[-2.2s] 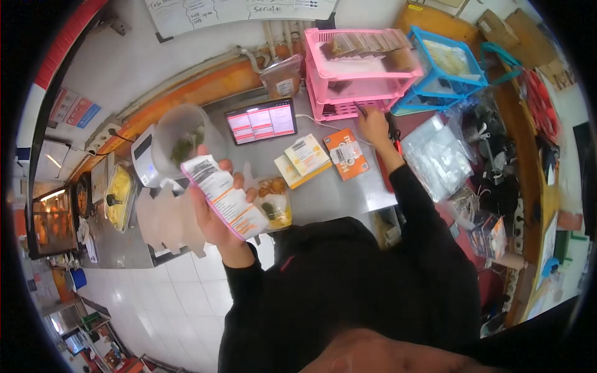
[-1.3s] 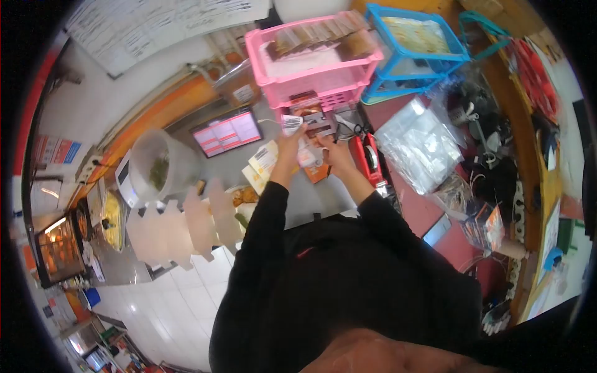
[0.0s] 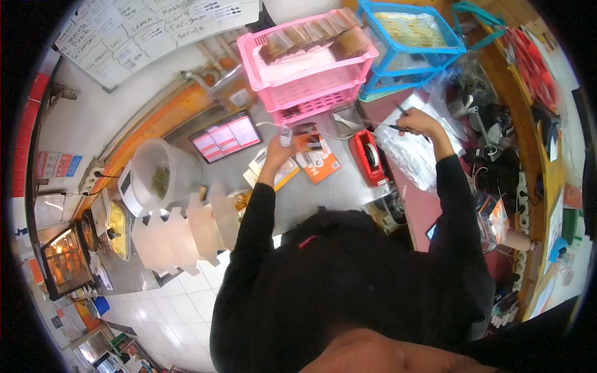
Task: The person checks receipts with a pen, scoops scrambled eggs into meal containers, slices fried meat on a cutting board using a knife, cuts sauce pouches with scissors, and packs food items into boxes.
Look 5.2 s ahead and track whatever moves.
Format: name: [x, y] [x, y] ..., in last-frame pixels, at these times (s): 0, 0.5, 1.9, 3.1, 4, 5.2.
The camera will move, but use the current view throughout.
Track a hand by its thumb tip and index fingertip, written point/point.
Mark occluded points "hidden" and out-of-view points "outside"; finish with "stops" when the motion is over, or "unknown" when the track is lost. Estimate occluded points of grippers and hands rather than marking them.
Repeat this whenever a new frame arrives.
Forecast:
pink-edged paper receipt: [286, 138] [302, 157] hidden hidden [302, 191] [302, 191]
black pen: [402, 110] [414, 160] [417, 179] [390, 206] [351, 189] [388, 184]
black-handled scissors: [399, 129] [395, 150] [389, 157] [371, 202] [323, 181] [354, 174]
strip of clear sauce pouches: [307, 140] [304, 131] [309, 141] [339, 202] [228, 193] [282, 197]
left hand: [294, 147]/[294, 139] [308, 152]/[301, 145] [297, 167]/[309, 107] [315, 229]/[364, 161] [247, 217]/[232, 187] [277, 220]/[270, 161]
right hand: [400, 126]/[403, 129] [404, 167]/[399, 152] [419, 205]/[400, 162] [388, 214]/[378, 196] [348, 194]/[338, 183] [385, 213]/[366, 179]

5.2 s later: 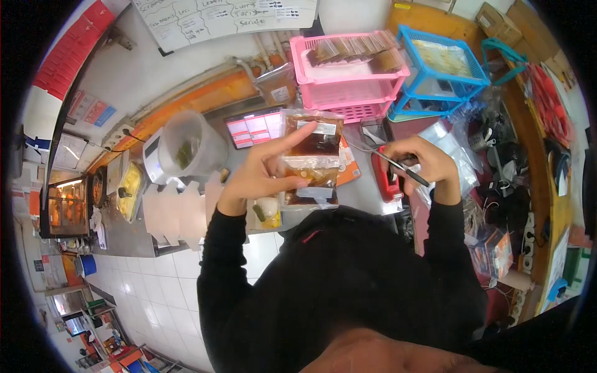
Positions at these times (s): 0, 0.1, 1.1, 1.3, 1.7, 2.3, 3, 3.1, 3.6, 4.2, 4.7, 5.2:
pink-edged paper receipt: [320, 192] [320, 192] [320, 192] [320, 192] [320, 192] [320, 192] [320, 192] [320, 192] [326, 194] [198, 216] [168, 230] [148, 240]
black pen: [406, 171] [412, 178] [384, 184] [384, 190] [381, 191] [417, 169] [408, 152] [409, 154] [296, 196] [207, 246] [184, 253] [179, 247]
black-handled scissors: [378, 152] [389, 153] [365, 173] [364, 174] [360, 176] [401, 166] [389, 152] [383, 143] [368, 149] stops
strip of clear sauce pouches: [312, 160] [308, 156] [332, 162] [339, 170] [346, 182] [342, 93] [213, 187] [211, 197] [222, 198] hidden hidden hidden
left hand: [303, 181]/[310, 125] [296, 180]/[306, 122] [318, 189]/[344, 125] [325, 191]/[360, 132] [333, 199]/[378, 139] [348, 97]/[347, 87] [217, 193]/[200, 174] [212, 201]/[194, 185] [242, 259]/[246, 247] [171, 226]/[180, 197] [118, 232]/[139, 212] [116, 242]/[124, 210]
right hand: [400, 196]/[387, 165] [412, 206]/[394, 174] [379, 200]/[366, 185] [379, 207]/[366, 185] [380, 201]/[368, 186] [404, 165]/[398, 173] [394, 148]/[393, 146] [392, 149]/[393, 147] [292, 203]/[299, 194] [196, 243]/[201, 218] [172, 255]/[175, 252] [166, 235]/[179, 234]

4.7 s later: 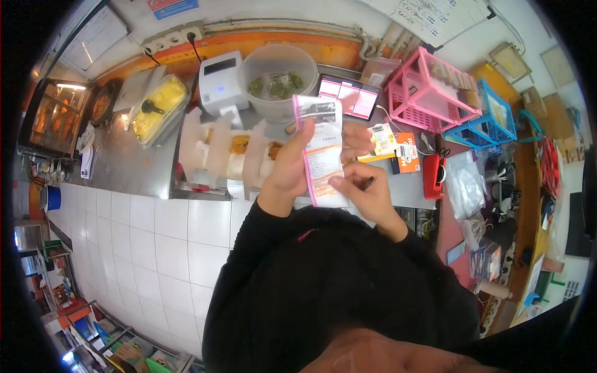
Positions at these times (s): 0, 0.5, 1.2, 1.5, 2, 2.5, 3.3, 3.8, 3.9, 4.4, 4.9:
pink-edged paper receipt: [322, 151] [314, 151] [337, 153] [335, 151] [325, 144] [235, 150] [174, 227] [182, 191] [182, 191] [186, 190] [203, 172]
black pen: [366, 183] [416, 168] [410, 183] [416, 177] [391, 182] [304, 154] [295, 73] [292, 52] [296, 48] [265, 103] [285, 137]
clear packet of green sauce: hidden hidden hidden hidden hidden hidden [285, 86] [288, 70] [288, 80] [261, 136] [270, 177]
left hand: [307, 113]/[357, 107] [287, 128]/[322, 91] [319, 127]/[353, 98] [313, 123]/[351, 95] [294, 117]/[333, 88] [207, 152]/[233, 125] [162, 231]/[163, 212] [167, 191]/[175, 173] [168, 190]/[176, 173] [172, 190]/[178, 172] [180, 173]/[196, 150]
right hand: [333, 184]/[333, 181] [444, 149]/[385, 157] [368, 174]/[372, 164] [373, 171]/[376, 164] [356, 177]/[378, 159] [307, 113]/[300, 103] [280, 82]/[281, 79] [291, 66]/[294, 57] [289, 65]/[290, 59] [261, 120]/[259, 114] [265, 130]/[258, 150]

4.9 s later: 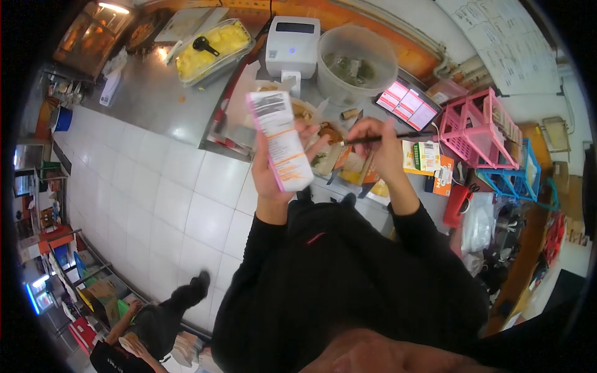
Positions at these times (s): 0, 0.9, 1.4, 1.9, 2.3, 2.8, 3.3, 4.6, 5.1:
pink-edged paper receipt: [281, 141] [364, 129] [424, 134] [386, 151] [332, 164] [267, 163] [369, 132] [418, 172] [398, 121]
black pen: [387, 138] [438, 205] [524, 177] [517, 158] [511, 144] [350, 126] [444, 166] hidden hidden
small brown sauce pouch: hidden hidden [540, 162] [517, 150] [500, 151] [348, 136] hidden hidden [337, 135]
left hand: [256, 133]/[287, 115] [373, 112]/[418, 114] [461, 126]/[473, 129] [406, 140]/[410, 142] [356, 159]/[360, 142] [267, 156]/[278, 139] [390, 115]/[406, 107] [432, 177]/[428, 173] [380, 193]/[369, 189]
right hand: [372, 123]/[351, 138] [410, 187]/[411, 181] [525, 165]/[517, 161] [514, 146]/[515, 143] [501, 141]/[499, 146] [353, 130]/[357, 126] [462, 149]/[445, 150] [450, 197]/[447, 187] [403, 139]/[403, 131]

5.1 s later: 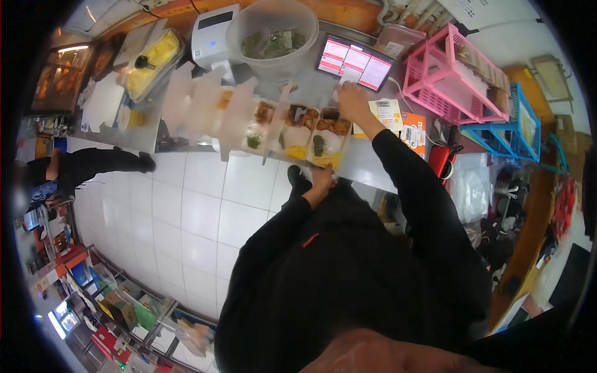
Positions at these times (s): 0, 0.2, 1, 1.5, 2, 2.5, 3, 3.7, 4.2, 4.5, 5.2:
pink-edged paper receipt: [344, 83] [335, 94] stops
orange Mang Katsu meal box: [329, 141] [328, 143] [359, 178] [367, 176] [366, 167] [359, 167] [368, 163] [372, 167] [373, 165] [378, 166] [365, 176]
left hand: [329, 165]/[321, 163] [326, 168]/[315, 161] [340, 175]/[339, 174] [354, 164]/[345, 150] [352, 159]/[349, 150] [348, 154]/[344, 148] [358, 180]/[377, 167] [366, 183]/[381, 151] [365, 178]/[377, 146] [376, 180]/[376, 145] [364, 173]/[368, 173]
right hand: [341, 102]/[340, 92] [335, 124]/[334, 115] [382, 185]/[387, 173] [404, 167]/[403, 167] [389, 177]/[390, 169] [387, 168]/[389, 168] [374, 182]/[378, 156] [436, 180]/[437, 174] [439, 204]/[438, 208] [398, 183]/[397, 184] [379, 177]/[382, 188]

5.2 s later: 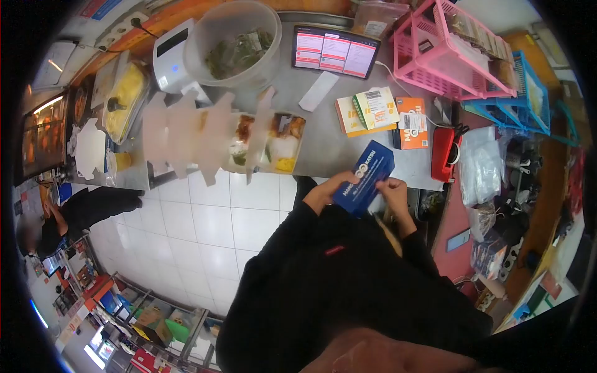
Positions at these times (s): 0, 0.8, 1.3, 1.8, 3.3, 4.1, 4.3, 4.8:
orange Mang Katsu meal box: [365, 177] [348, 157] hidden hidden hidden hidden hidden hidden
orange Mang Katsu meal box: [283, 143] [280, 144] [363, 161] [363, 164] [366, 168] [374, 159] [374, 161] [394, 163]
left hand: [360, 183]/[367, 176] [277, 174]/[262, 165] [335, 171]/[329, 156] [346, 169]/[341, 156] [359, 190]/[378, 176] [364, 186]/[371, 140] [368, 186]/[373, 142] [401, 187]/[390, 148]
right hand: [379, 180]/[383, 191] [291, 122]/[289, 115] [391, 159]/[395, 153] [383, 161]/[388, 144] [378, 190]/[375, 167] [451, 188]/[450, 192] [438, 187]/[440, 191] [405, 182]/[411, 197]

